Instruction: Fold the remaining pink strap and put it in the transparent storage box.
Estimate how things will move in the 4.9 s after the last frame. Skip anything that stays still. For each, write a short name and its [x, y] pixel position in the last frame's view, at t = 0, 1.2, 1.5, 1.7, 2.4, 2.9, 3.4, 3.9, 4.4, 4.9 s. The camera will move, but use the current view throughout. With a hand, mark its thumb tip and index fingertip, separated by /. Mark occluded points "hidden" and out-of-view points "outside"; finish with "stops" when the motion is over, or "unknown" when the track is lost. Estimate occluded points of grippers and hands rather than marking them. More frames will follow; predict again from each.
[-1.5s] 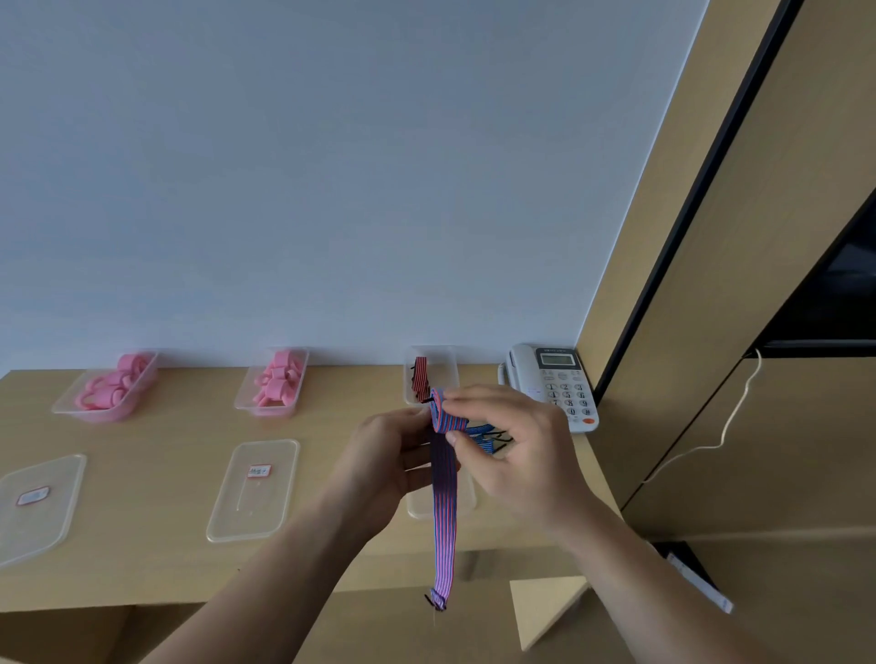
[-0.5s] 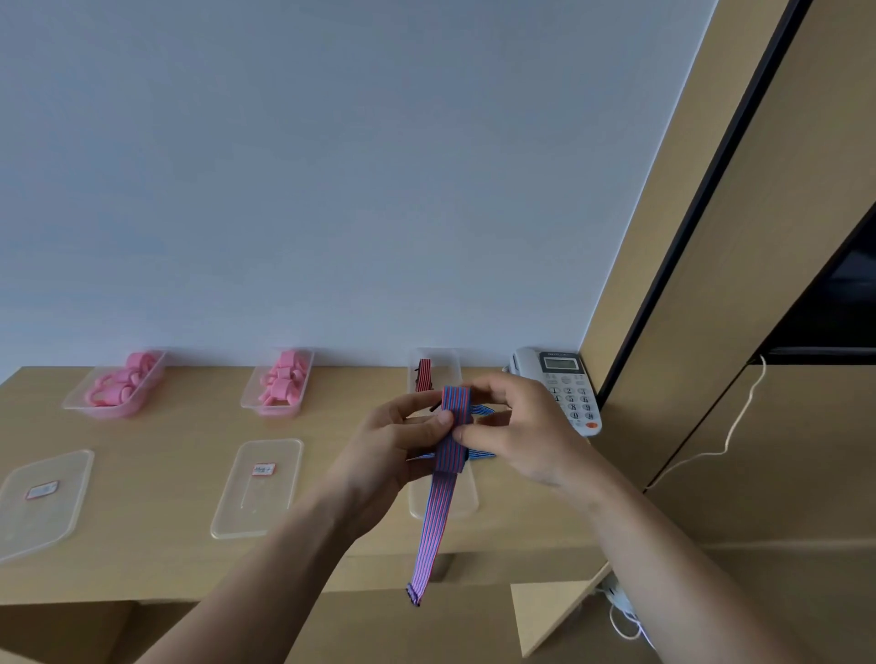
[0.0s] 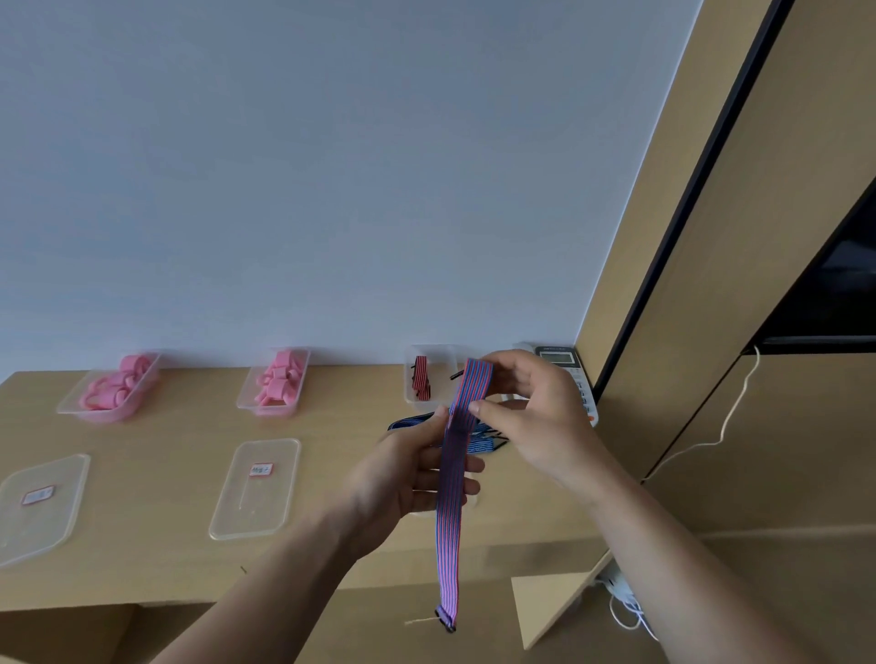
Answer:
left hand: [450, 408]/[473, 442] [458, 421]/[478, 419] [466, 418]/[471, 413] [464, 408]/[477, 428] [440, 384]/[472, 420] [446, 424]/[454, 404] [462, 432]/[450, 400] [455, 421]/[482, 459] [434, 396]/[468, 437] [450, 426]/[468, 426]
right hand: [472, 405]/[475, 369] [465, 427]/[471, 391] [471, 429]/[463, 391] [472, 422]/[476, 378] [469, 426]/[464, 396] [460, 450]/[459, 434] [467, 423]/[461, 400] [482, 398]/[484, 364] [464, 448]/[461, 410] [460, 436]/[460, 402]

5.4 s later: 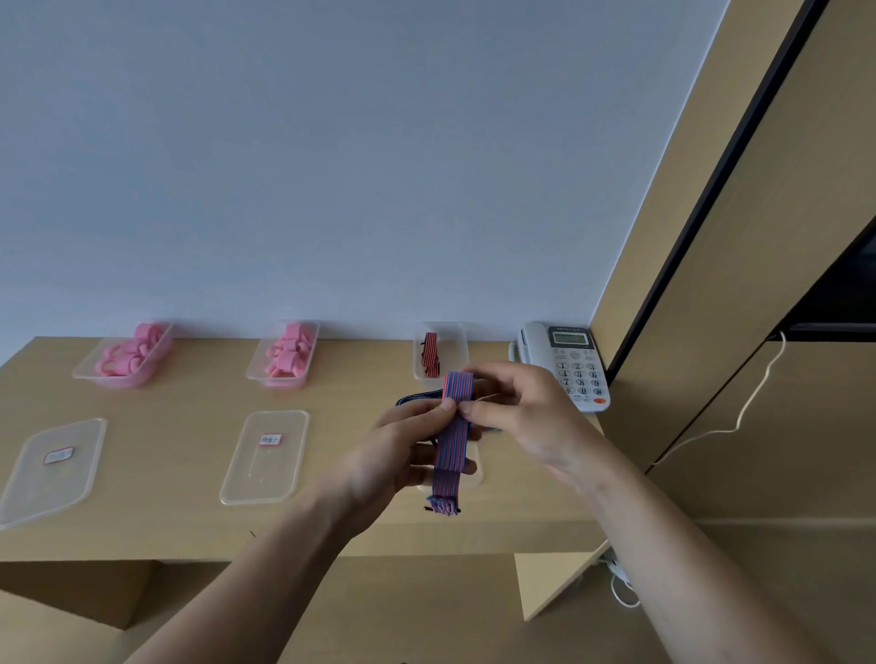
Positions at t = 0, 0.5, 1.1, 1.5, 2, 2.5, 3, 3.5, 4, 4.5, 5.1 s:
pink and blue striped strap: [453, 431] [457, 416] [430, 423] [399, 428] [365, 424] [380, 416] [447, 356] [445, 347] [448, 346] [449, 354] [449, 354]
blue and black striped strap: [427, 397] [427, 397] [427, 397] [427, 397] [427, 397] [427, 397] [427, 397] [427, 397] [427, 397] [430, 339] [443, 337]
left hand: [453, 403]/[473, 413] [456, 475]/[466, 439] [408, 452]/[439, 413] [390, 410]/[386, 393] [360, 415]/[359, 392] [378, 407]/[382, 385] [412, 337]/[408, 337] [422, 359]/[422, 344] [421, 365]/[422, 347] [417, 402]/[408, 378] [417, 415]/[423, 396]
right hand: [461, 407]/[453, 377] [469, 390]/[463, 346] [447, 432]/[444, 394] [418, 459]/[417, 422] [373, 427]/[366, 445] [380, 420]/[378, 404] [446, 352]/[449, 346] [445, 347]/[452, 344] [443, 348]/[449, 344] [463, 403]/[477, 384] [485, 424]/[485, 414]

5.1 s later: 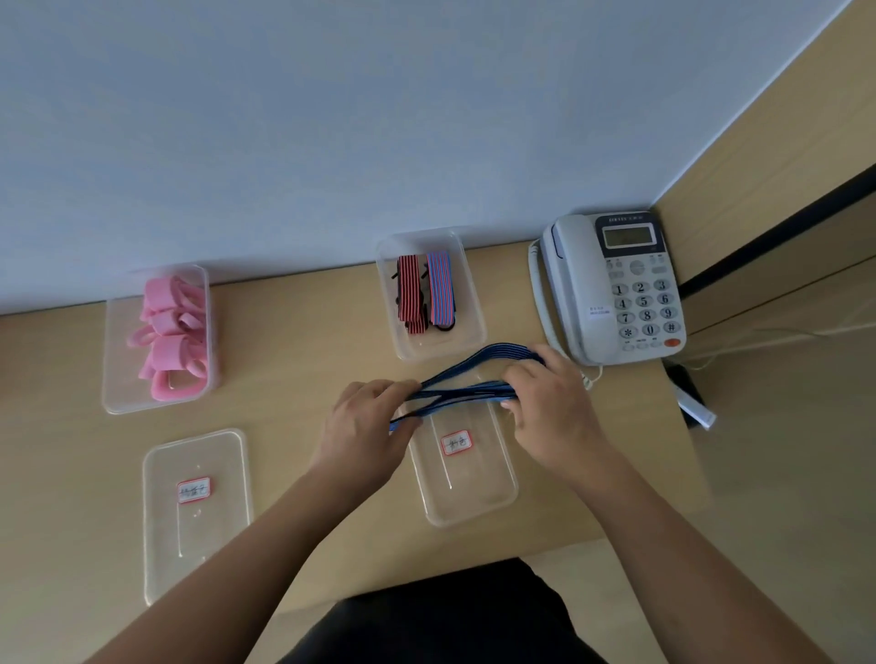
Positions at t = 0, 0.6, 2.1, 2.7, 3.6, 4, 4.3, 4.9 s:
blue and black striped strap: [463, 385] [487, 453] outside outside outside outside outside outside
left hand: [412, 419]/[415, 384] [408, 459]/[444, 476] outside outside outside outside outside outside
right hand: [513, 408]/[511, 394] [559, 461]/[552, 440] outside outside outside unknown

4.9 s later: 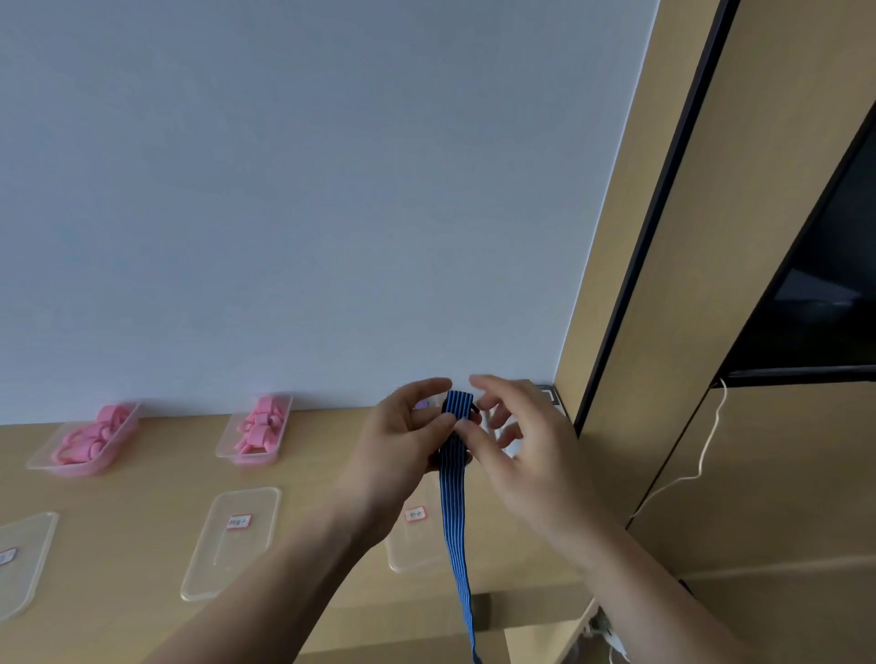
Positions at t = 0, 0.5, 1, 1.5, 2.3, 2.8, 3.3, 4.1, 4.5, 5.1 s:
blue and black striped strap: [453, 479] [449, 402] [447, 359] [452, 381] [439, 390] [444, 386] [442, 397] [427, 402] [434, 389] [453, 398]
left hand: [447, 416]/[451, 386] [437, 331]/[446, 346] [438, 338]/[453, 352] [436, 316]/[466, 352] [433, 342]/[457, 340] [435, 344]/[458, 366] [417, 350]/[452, 374] [417, 345]/[443, 346] [435, 338]/[452, 350] [430, 354]/[464, 383]
right hand: [458, 419]/[465, 385] [456, 335]/[447, 324] [468, 288]/[459, 277] [473, 318]/[469, 303] [452, 344]/[454, 311] [457, 326]/[449, 296] [463, 341]/[458, 314] [442, 361]/[447, 308] [453, 348]/[446, 308] [468, 350]/[464, 316]

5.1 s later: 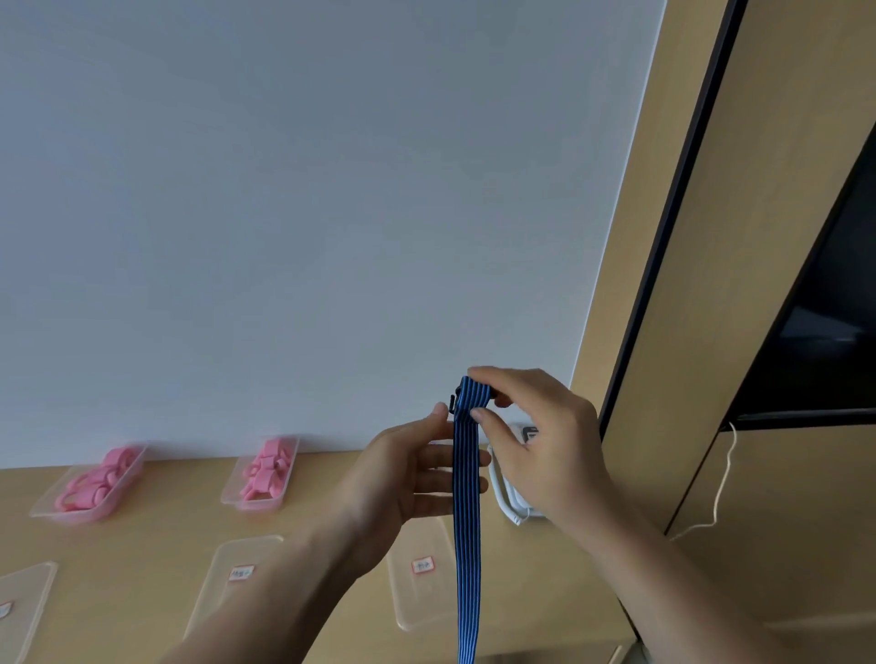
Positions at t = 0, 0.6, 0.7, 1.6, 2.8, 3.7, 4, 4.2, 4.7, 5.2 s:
blue and black striped strap: [467, 452] [451, 471] [444, 473] [451, 482] [461, 489] [455, 507] [460, 503] [467, 493] [477, 500] [467, 515]
left hand: [444, 407]/[477, 435] [443, 434]/[462, 418] [439, 436]/[456, 419] [445, 446]/[464, 427] [446, 428]/[477, 444] [457, 479]/[448, 433] [459, 447]/[474, 459] [454, 448]/[478, 471] [461, 445]/[492, 474] [459, 451]/[474, 456]
right hand: [481, 404]/[477, 371] [456, 472]/[457, 464] [455, 470]/[456, 462] [458, 429]/[452, 418] [479, 447]/[469, 413] [462, 474]/[449, 443] [469, 469]/[459, 439] [482, 460]/[473, 427] [500, 466]/[491, 425] [471, 513]/[468, 482]

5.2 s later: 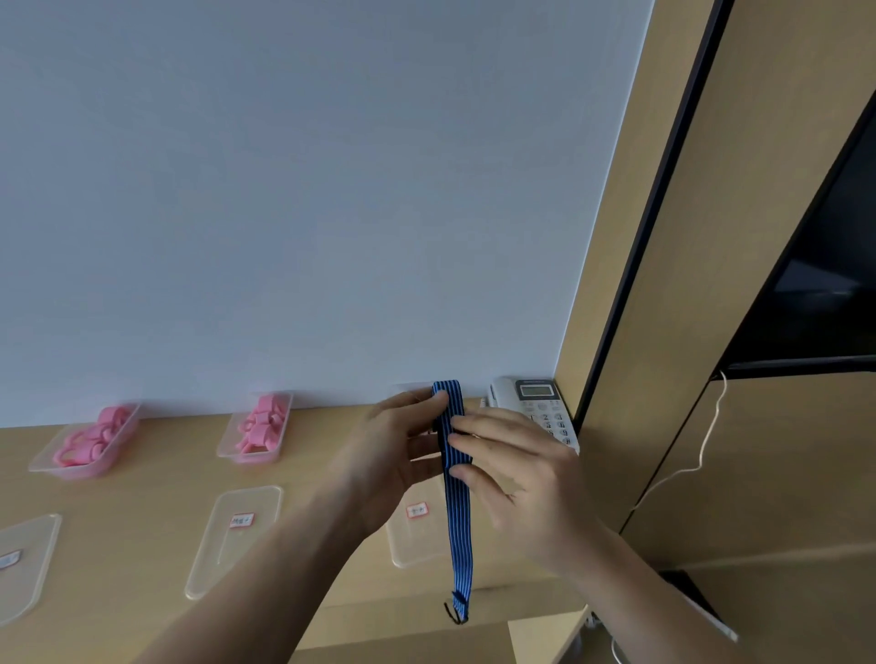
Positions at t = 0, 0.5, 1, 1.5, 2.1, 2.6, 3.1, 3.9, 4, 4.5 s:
blue and black striped strap: [454, 459] [448, 465] [456, 444] [453, 448] [440, 468] [444, 468] [448, 462] [418, 475] [418, 472] [426, 478]
left hand: [446, 398]/[462, 403] [448, 414]/[440, 386] [437, 405]/[471, 441] [430, 400]/[467, 442] [438, 419]/[457, 432] [444, 441]/[465, 440] [441, 440]/[463, 456] [412, 419]/[437, 434] [417, 432]/[435, 434] [428, 457]/[440, 433]
right hand: [458, 456]/[455, 427] [454, 422]/[443, 388] [470, 406]/[466, 370] [468, 413]/[471, 379] [447, 476]/[454, 462] [447, 441]/[439, 405] [456, 426]/[451, 391] [424, 480]/[422, 456] [424, 487]/[422, 464] [429, 450]/[422, 406]

